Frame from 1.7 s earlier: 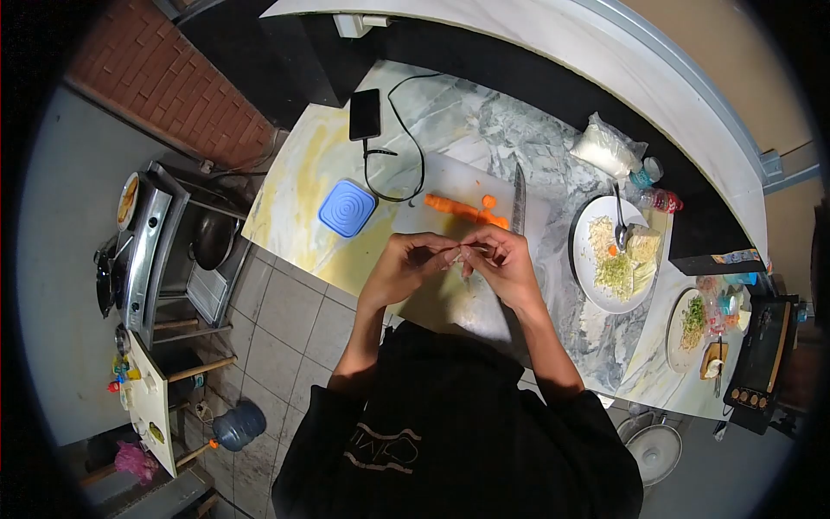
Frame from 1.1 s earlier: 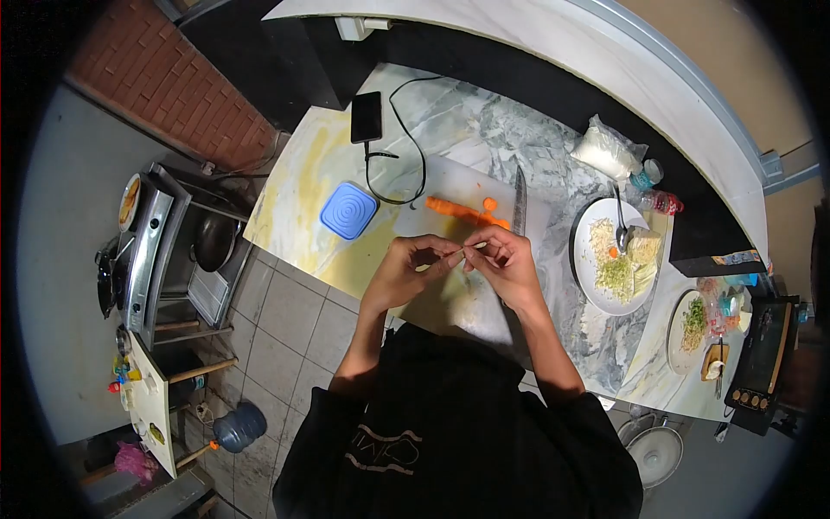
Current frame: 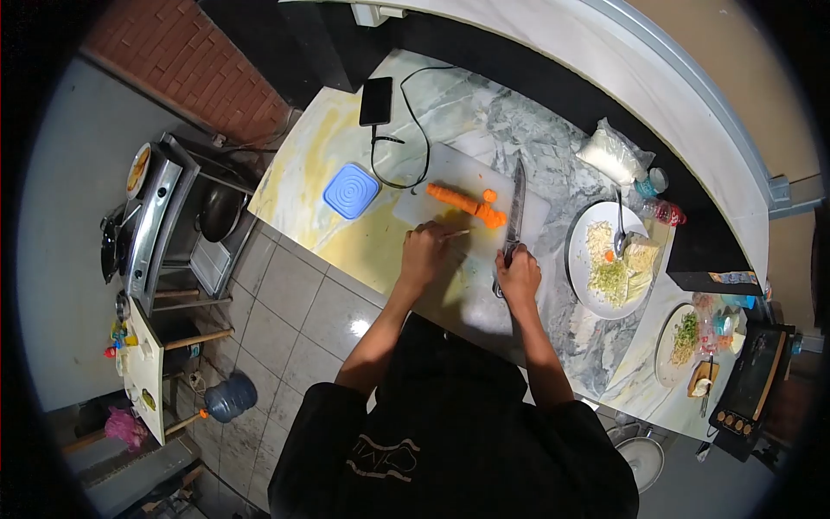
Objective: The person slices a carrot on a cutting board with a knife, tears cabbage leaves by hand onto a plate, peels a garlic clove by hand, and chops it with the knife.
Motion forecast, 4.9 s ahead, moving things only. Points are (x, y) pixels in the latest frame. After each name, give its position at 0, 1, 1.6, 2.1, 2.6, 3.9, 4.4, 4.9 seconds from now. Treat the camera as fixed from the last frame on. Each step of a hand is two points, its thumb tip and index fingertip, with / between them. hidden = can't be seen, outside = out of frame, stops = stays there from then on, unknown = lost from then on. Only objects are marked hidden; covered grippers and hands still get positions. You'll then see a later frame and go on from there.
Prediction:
small pale vegetable piece (cabbage leaf or garlic): (455, 235) (445, 273) (390, 286) (314, 314) (252, 339) (216, 353) stops
left hand: (447, 240)/(449, 231) (439, 281)/(447, 280) (393, 300)/(395, 296) (304, 318)/(314, 313) (243, 339)/(256, 336) (207, 345)/(211, 338) stops
right hand: (499, 253)/(515, 256) (457, 276)/(455, 269) (396, 291)/(395, 287) (318, 310)/(319, 306) (254, 335)/(255, 333) (211, 342)/(209, 335) (216, 344)/(211, 342) (213, 343)/(214, 342)

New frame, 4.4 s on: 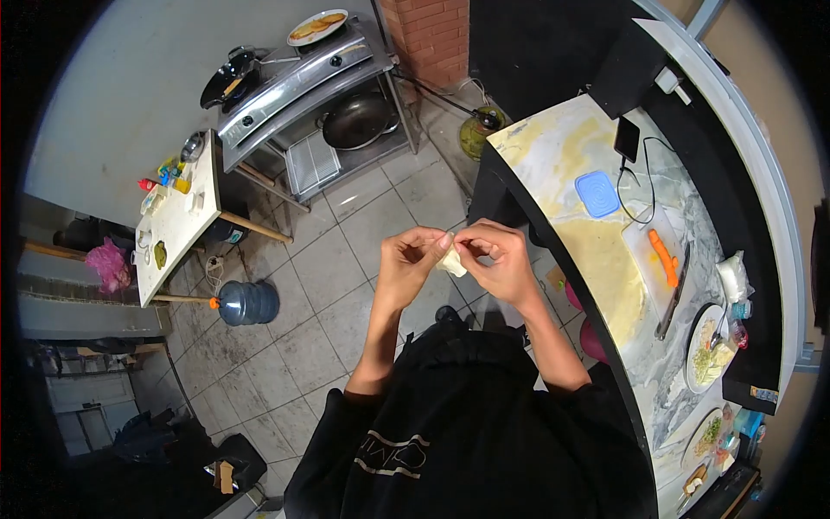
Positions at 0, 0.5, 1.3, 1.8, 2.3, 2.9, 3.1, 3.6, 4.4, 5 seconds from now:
small pale vegetable piece (cabbage leaf or garlic): (451, 262) (457, 264) (396, 267) (337, 218) (274, 165) (223, 182) (204, 187) (176, 202) (179, 190) (180, 190)
left hand: (448, 240)/(451, 238) (452, 249)/(454, 237) (391, 248)/(395, 244) (327, 210)/(327, 204) (266, 159)/(263, 157) (217, 182)/(217, 181) (198, 185)/(200, 184) (171, 198)/(176, 199) (176, 190)/(179, 191) (177, 191)/(179, 188)
right hand: (459, 248)/(456, 241) (462, 244)/(462, 243) (403, 254)/(403, 249) (336, 201)/(338, 201) (269, 155)/(275, 163) (223, 180)/(224, 179) (204, 185)/(205, 184) (178, 199)/(177, 197) (181, 193)/(181, 191) (177, 189)/(178, 189)

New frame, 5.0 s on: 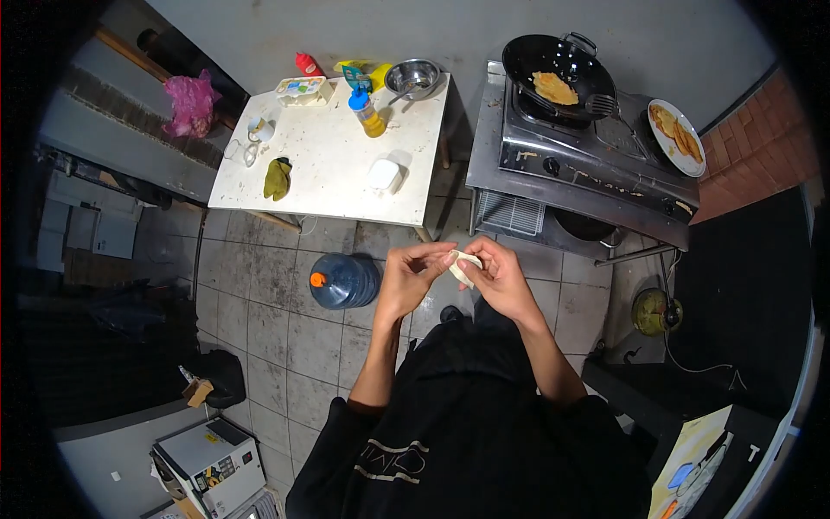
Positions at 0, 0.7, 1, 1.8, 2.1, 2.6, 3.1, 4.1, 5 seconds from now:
left hand: (454, 259)/(455, 248) (462, 270)/(461, 259) (460, 269)/(458, 262) (454, 275)/(442, 271) (461, 283)/(444, 270) (463, 294)/(446, 271) (458, 273)/(457, 263) (454, 261)/(455, 254) (451, 262)/(452, 253)
right hand: (460, 262)/(461, 260) (464, 274)/(464, 263) (466, 272)/(467, 264) (461, 280)/(460, 272) (459, 272)/(459, 267) (448, 278)/(451, 275) (458, 265)/(459, 261) (457, 260)/(464, 253) (453, 266)/(458, 261)

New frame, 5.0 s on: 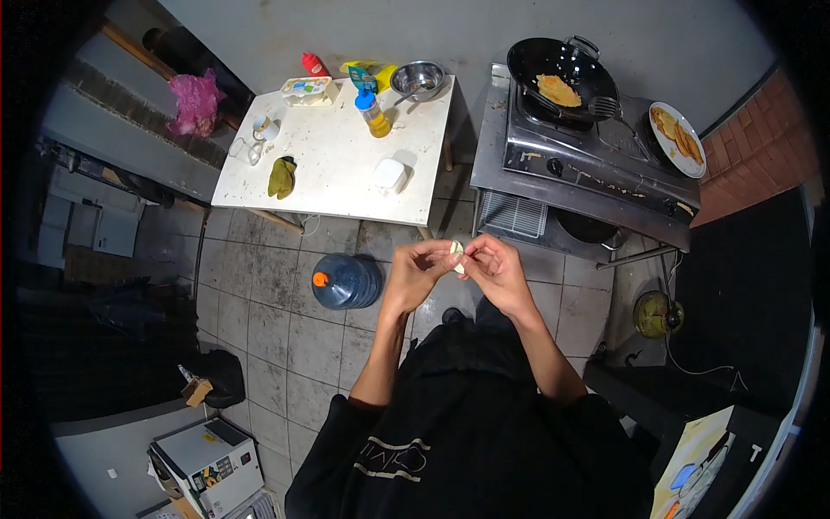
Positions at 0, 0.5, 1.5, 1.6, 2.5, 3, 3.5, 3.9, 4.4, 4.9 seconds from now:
small pale vegetable piece (cabbage leaf or garlic): (456, 257) (447, 254) (443, 250) (444, 248) (453, 242) (457, 241) (448, 242) (472, 243) (502, 245) (603, 324)
left hand: (458, 257)/(459, 249) (455, 259)/(452, 253) (457, 258)/(451, 248) (458, 255)/(455, 244) (455, 244)/(451, 236) (453, 246)/(457, 234) (455, 250)/(462, 246) (478, 253)/(482, 253) (509, 255)/(507, 247) (609, 334)/(604, 325)
right hand: (460, 261)/(465, 256) (459, 269)/(463, 253) (456, 268)/(456, 259) (458, 266)/(456, 258) (465, 254)/(464, 243) (468, 256)/(463, 244) (461, 259)/(458, 250) (482, 268)/(484, 261) (525, 282)/(526, 273) (632, 345)/(626, 340)

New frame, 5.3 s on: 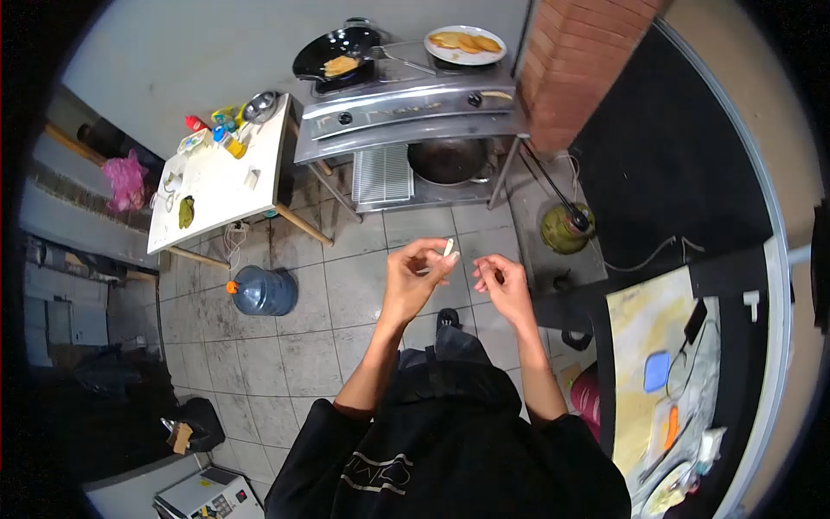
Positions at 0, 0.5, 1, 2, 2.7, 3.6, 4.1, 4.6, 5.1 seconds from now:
small pale vegetable piece (cabbage leaf or garlic): (447, 248) (538, 391) (635, 447) (654, 443) (657, 458) stops
long kitchen knife with dark handle: (674, 445) (674, 445) (674, 445) (665, 452) (655, 465) stops
left hand: (455, 258)/(451, 250) (538, 398)/(536, 390) (631, 453)/(633, 447) (655, 445)/(656, 441) (657, 460)/(656, 457) stops
right hand: (482, 265)/(476, 265) (555, 405)/(551, 401) (647, 468)/(649, 465) (661, 459)/(654, 461) (650, 472)/(635, 478) stops

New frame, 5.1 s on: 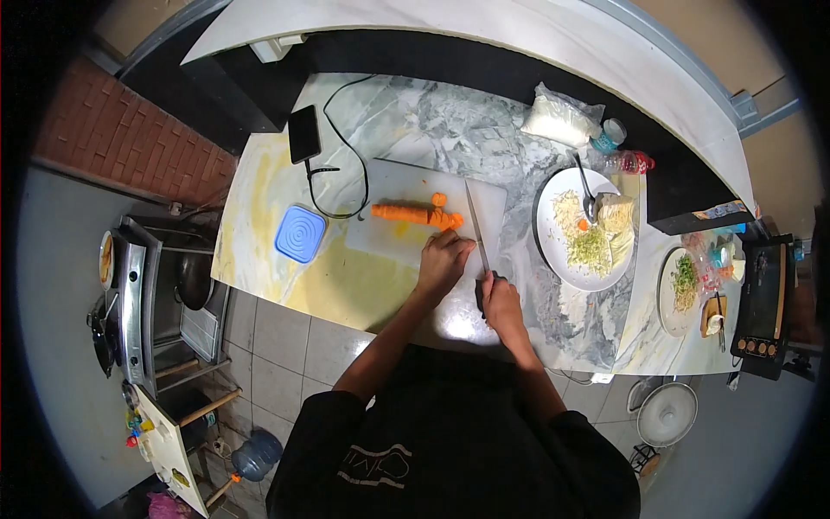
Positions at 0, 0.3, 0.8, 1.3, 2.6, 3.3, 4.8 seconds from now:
right hand: (489, 274)/(489, 287) (488, 266)/(492, 279) (487, 272)/(491, 283) (486, 272)/(489, 283) (487, 269)/(493, 280) (489, 273)/(493, 271) (482, 294)/(485, 250)

